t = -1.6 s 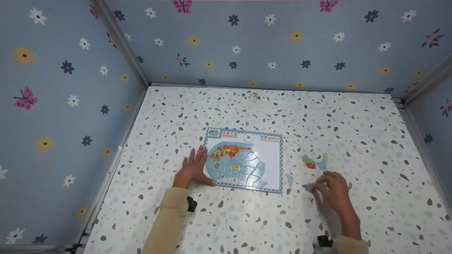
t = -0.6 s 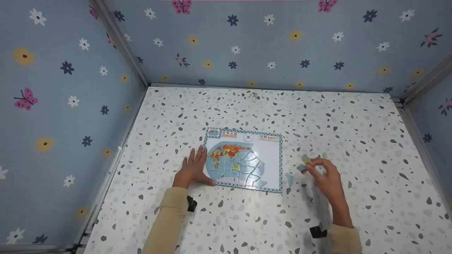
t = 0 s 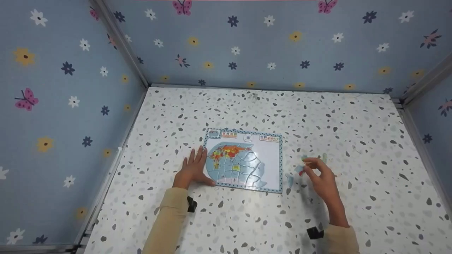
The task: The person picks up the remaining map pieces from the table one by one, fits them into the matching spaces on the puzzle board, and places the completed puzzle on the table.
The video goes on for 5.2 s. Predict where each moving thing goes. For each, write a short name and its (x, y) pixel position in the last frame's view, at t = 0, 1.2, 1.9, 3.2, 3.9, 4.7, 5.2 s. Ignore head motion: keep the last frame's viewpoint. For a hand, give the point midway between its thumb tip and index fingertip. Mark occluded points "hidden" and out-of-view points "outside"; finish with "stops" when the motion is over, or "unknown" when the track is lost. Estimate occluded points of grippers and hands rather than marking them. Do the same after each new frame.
small blue and red puzzle piece: (299, 170) (290, 170) (281, 172) (268, 175) (266, 176) stops
right hand: (298, 160) (284, 164) (279, 166) (267, 172) (264, 173) (261, 173) (260, 173)

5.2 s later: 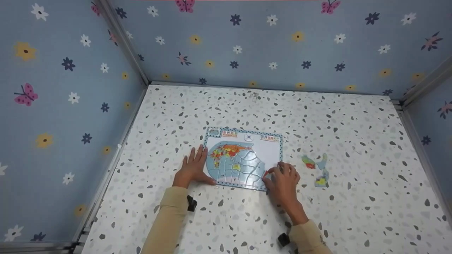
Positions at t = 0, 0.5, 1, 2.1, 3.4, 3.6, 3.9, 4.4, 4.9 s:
right hand: (261, 172) (267, 174) (265, 174) (262, 173) (264, 173) (265, 174) (265, 174) (269, 171) (286, 168)

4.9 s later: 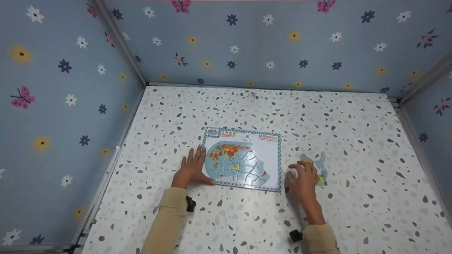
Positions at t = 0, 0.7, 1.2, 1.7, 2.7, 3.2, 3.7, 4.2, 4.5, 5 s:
blue and yellow puzzle piece: (322, 179) (323, 178) (323, 178) (325, 177) (324, 176) (321, 175) (315, 172) (305, 164) (298, 161) (288, 161)
right hand: (284, 167) (305, 167) (317, 172) (321, 177) (321, 176) (321, 174) (315, 168) (305, 162) (297, 160) (288, 159)

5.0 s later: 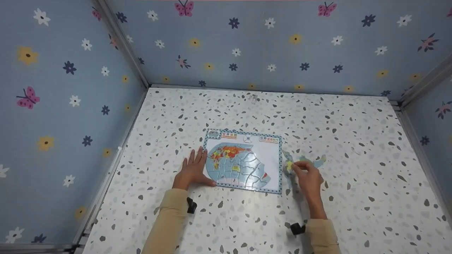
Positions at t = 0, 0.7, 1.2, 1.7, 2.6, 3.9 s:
blue and yellow puzzle piece: (289, 163) (278, 165) (271, 166) (268, 168) stops
right hand: (289, 161) (278, 162) (272, 164) (269, 164) (266, 162) (265, 163)

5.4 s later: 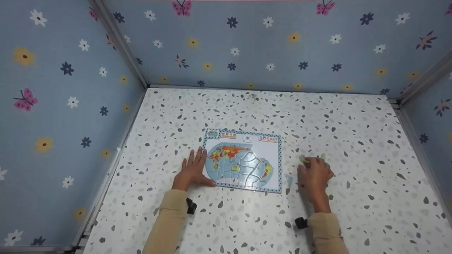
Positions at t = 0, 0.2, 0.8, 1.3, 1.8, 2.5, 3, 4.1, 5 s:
green and red puzzle piece: (304, 160) (305, 161) (305, 160) (305, 160) (302, 164) (294, 158) (290, 155) (274, 150) (262, 150)
right hand: (298, 159) (302, 158) (304, 158) (304, 158) (302, 159) (294, 154) (289, 151) (274, 146) (262, 146)

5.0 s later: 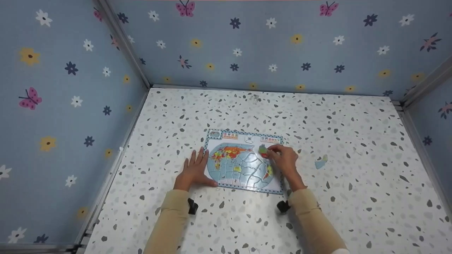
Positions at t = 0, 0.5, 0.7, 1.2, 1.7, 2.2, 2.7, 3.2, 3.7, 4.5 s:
right hand: (264, 146) (259, 146) (258, 147) (257, 147) (255, 147) (257, 149) (256, 148) (258, 150) (262, 148) (276, 152)

